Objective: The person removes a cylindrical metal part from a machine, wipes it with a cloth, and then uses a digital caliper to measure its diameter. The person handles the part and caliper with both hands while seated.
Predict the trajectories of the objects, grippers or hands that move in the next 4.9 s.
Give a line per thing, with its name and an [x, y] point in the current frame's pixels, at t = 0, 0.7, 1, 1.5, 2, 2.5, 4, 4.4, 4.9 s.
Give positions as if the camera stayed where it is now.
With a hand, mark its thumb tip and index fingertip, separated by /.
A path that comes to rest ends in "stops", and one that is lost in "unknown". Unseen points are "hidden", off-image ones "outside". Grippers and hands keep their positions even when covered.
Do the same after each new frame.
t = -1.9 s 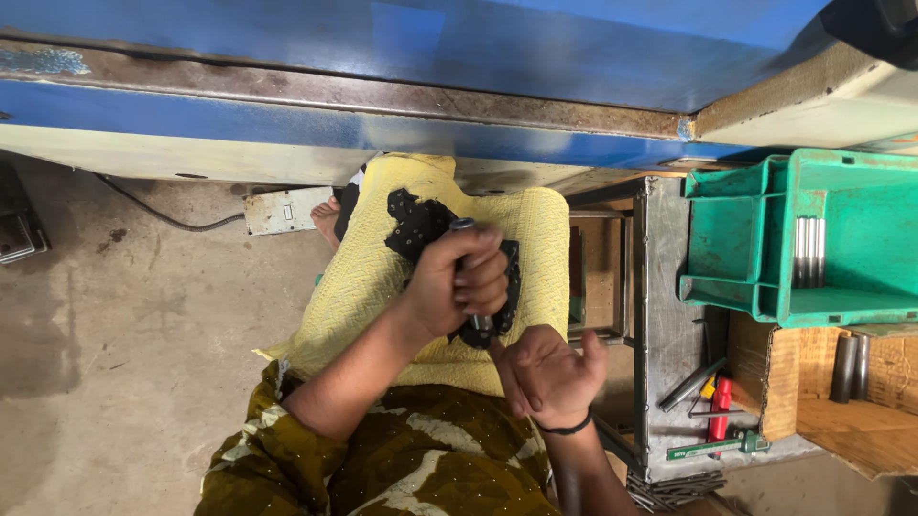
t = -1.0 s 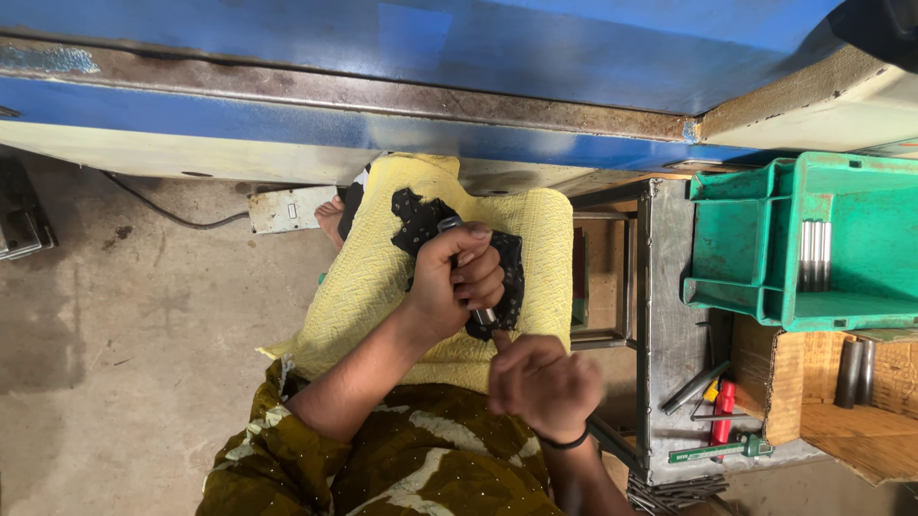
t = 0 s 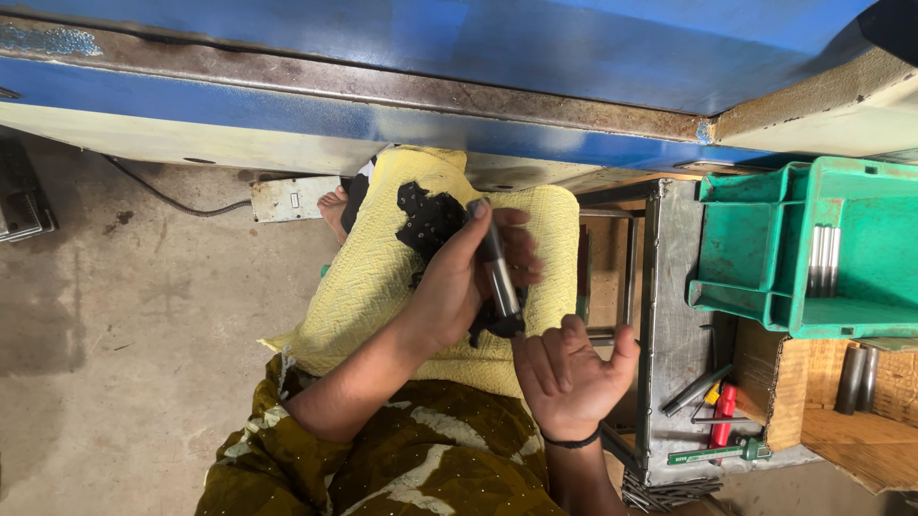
cylindrical metal part: [495, 264] [448, 231] [445, 232] [510, 283] [604, 343] [595, 336] [433, 220] stops
black dotted cloth: [445, 241] [489, 272] [496, 267] [474, 292] stops
thin metal gauge rod: [697, 388] [697, 388] [697, 388] [697, 388] [697, 388] [704, 366] [468, 296] stops
left hand: [475, 205]/[521, 215] [400, 178]/[444, 190] [400, 183]/[442, 197] [486, 232]/[518, 256] [603, 288]/[622, 319] [592, 279]/[613, 309] [407, 184]/[436, 193] [404, 182]/[434, 197] [409, 181]/[441, 201]
right hand: [635, 329]/[575, 338] [485, 317]/[486, 281] [454, 314]/[451, 288] [582, 336]/[579, 326] [712, 390]/[715, 392] [699, 375]/[712, 384] [477, 318]/[470, 312] stops

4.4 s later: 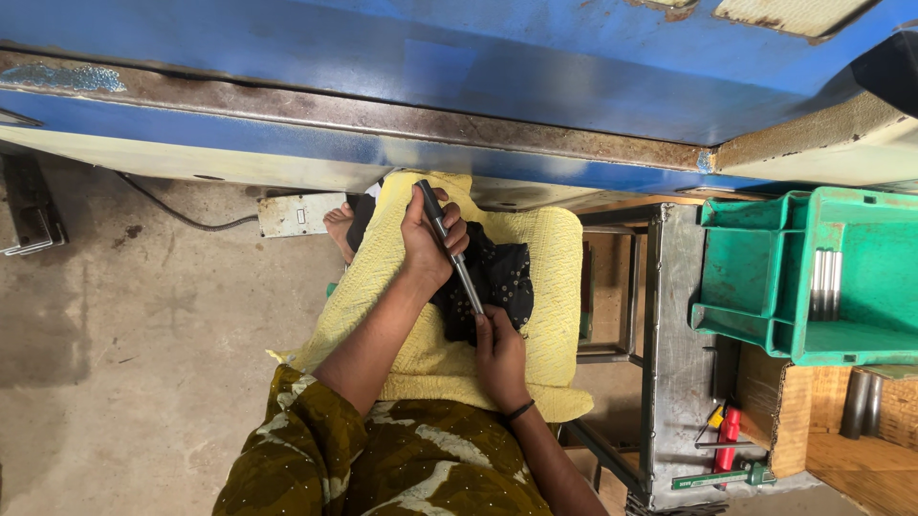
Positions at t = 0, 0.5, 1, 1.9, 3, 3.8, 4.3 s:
cylindrical metal part: [438, 219] [441, 220] [448, 221] [486, 242] [504, 254] [480, 245] [487, 252]
thin metal gauge rod: [472, 294] [474, 295] [477, 294] [499, 331] [504, 311] [519, 323] [507, 316]
left hand: [412, 185]/[442, 200] [417, 184]/[448, 203] [411, 180]/[447, 218] [462, 184]/[483, 241] [481, 200]/[508, 248] [441, 192]/[481, 233] [450, 199]/[490, 246]
right hand: [480, 317]/[478, 312] [482, 316]/[478, 312] [485, 311]/[473, 314] [516, 329]/[497, 352] [498, 311]/[487, 327] [512, 326]/[519, 302] [508, 324]/[489, 320]

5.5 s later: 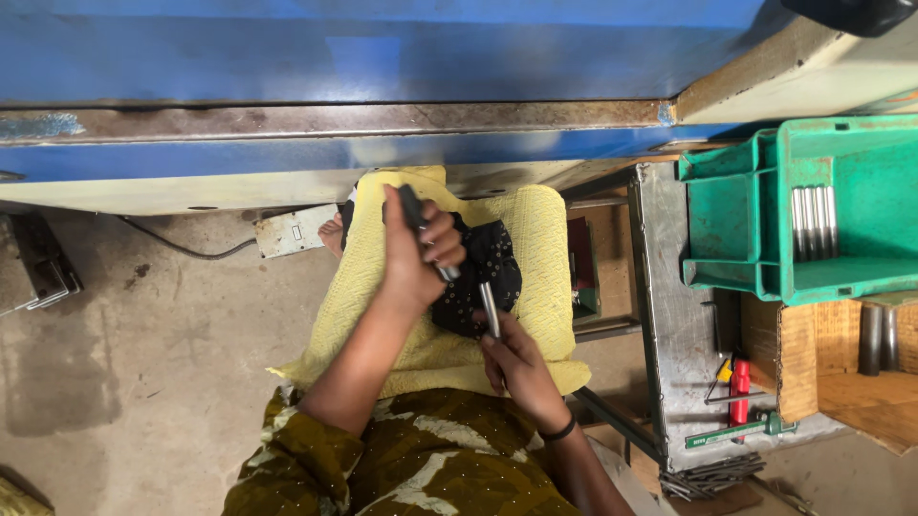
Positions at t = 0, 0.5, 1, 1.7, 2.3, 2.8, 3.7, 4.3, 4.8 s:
cylindrical metal part: [427, 232] [441, 240] [449, 243] [450, 247] [461, 261] [435, 253] [464, 264] [447, 258] [435, 251]
left hand: [380, 188]/[422, 219] [397, 202]/[439, 225] [407, 209]/[452, 232] [407, 205]/[452, 244] [425, 223]/[466, 262] [391, 213]/[438, 245] [429, 224]/[470, 256] [406, 225]/[449, 246] [395, 219]/[443, 246]
right hand: [489, 341]/[476, 326] [489, 330]/[493, 312] [493, 330]/[502, 306] [485, 336]/[470, 316] [480, 314]/[481, 326] [499, 326]/[478, 319] [486, 325]/[480, 328] [482, 340]/[472, 310] [486, 335]/[480, 316]

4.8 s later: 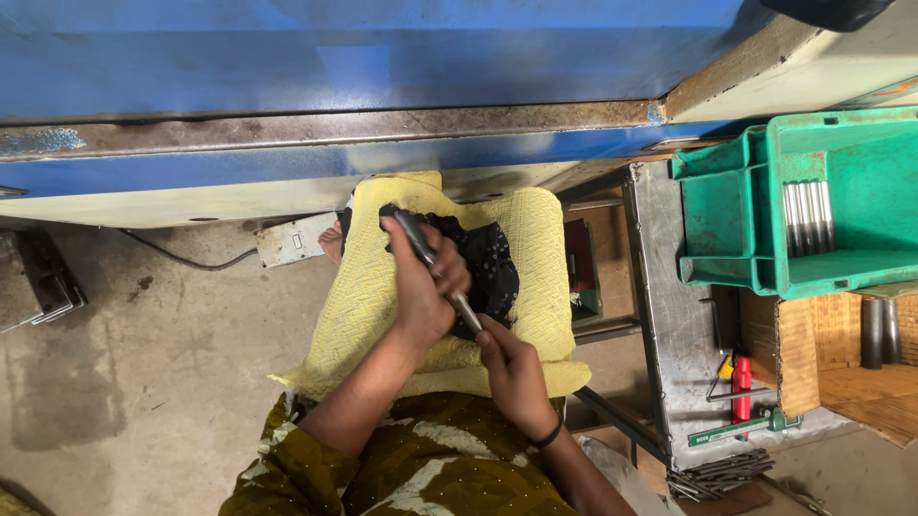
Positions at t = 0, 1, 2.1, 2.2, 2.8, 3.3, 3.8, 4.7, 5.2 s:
cylindrical metal part: [426, 254] [468, 272] [433, 252] [439, 259] [495, 295] [592, 374] [599, 384] [560, 394] [633, 435]
thin metal gauge rod: [472, 320] [484, 330] [473, 330] [475, 331] [654, 383] [736, 399] [767, 432] stops
green digital caliper: [756, 421] [756, 421] [756, 421] [756, 421] [756, 421] [756, 421] [756, 421] [813, 479] [728, 476]
left hand: [385, 223]/[434, 248] [438, 233]/[475, 269] [390, 209]/[432, 239] [402, 215]/[440, 246] [489, 269]/[503, 281] [599, 365]/[602, 361] [602, 373]/[604, 367] [563, 391]/[568, 381] [638, 429]/[644, 419]
right hand: [480, 337]/[474, 317] [489, 326]/[482, 351] [480, 326]/[474, 352] [480, 328]/[473, 353] [609, 367]/[615, 344] [672, 376]/[690, 368] [694, 383]/[711, 374] [740, 447]/[726, 455] [659, 463]/[645, 467]

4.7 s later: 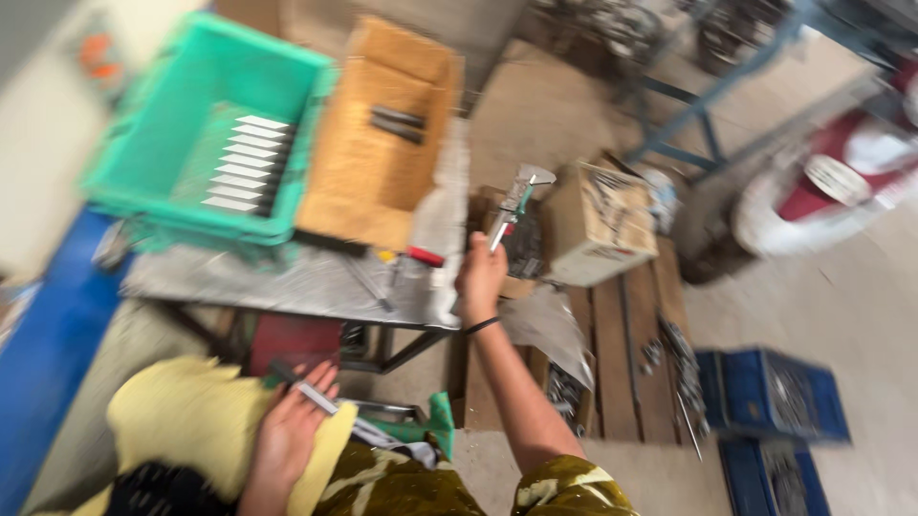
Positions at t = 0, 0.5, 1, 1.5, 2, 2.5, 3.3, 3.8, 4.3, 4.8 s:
cylindrical metal part: [304, 387] [356, 358] [200, 404] [136, 451] [22, 480] outside [32, 453] [54, 432] [94, 410] [86, 408]
black dotted cloth: [158, 490] [158, 490] [158, 490] [158, 490] [158, 490] [0, 449] [201, 273] outside stops
green digital caliper: [514, 205] [417, 309] [299, 374] [103, 405] [69, 405] [30, 418] [341, 198] [252, 241] [120, 425] [139, 439]
left hand: [295, 385]/[305, 365] [345, 353]/[357, 330] [169, 398]/[208, 366] [114, 431]/[159, 418] outside/[37, 459] outside outside/[33, 432] [18, 426]/[55, 399] [67, 398]/[97, 377] [57, 400]/[92, 374]
right hand: [478, 237]/[478, 255] [394, 354]/[393, 368] [296, 393]/[308, 411] [166, 404]/[177, 409] [129, 414]/[136, 365] [109, 402]/[109, 383] [363, 227]/[376, 185] [294, 262]/[294, 246] [178, 419]/[188, 386] [195, 435]/[199, 394]

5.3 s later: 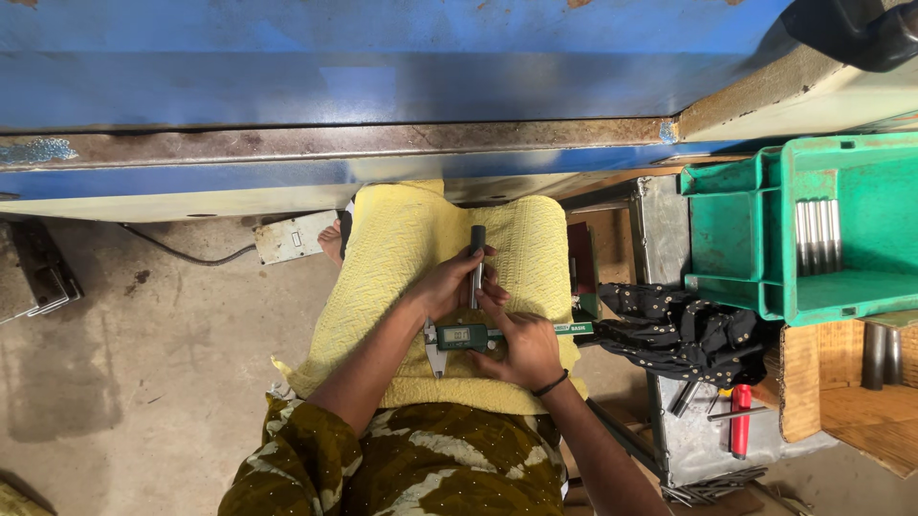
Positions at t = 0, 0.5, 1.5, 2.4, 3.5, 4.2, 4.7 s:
cylindrical metal part: [476, 267] [467, 253] [460, 246] [462, 248] [466, 248] stops
green digital caliper: [473, 337] [479, 331] [494, 314] stops
left hand: [477, 249]/[494, 253] [463, 234]/[484, 238] [461, 225]/[484, 226] [454, 222]/[485, 237] [458, 233]/[487, 231] stops
right hand: [472, 353]/[483, 290] [477, 344]/[498, 324] [487, 331]/[514, 311] [492, 328]/[512, 293] [489, 331]/[500, 301] stops

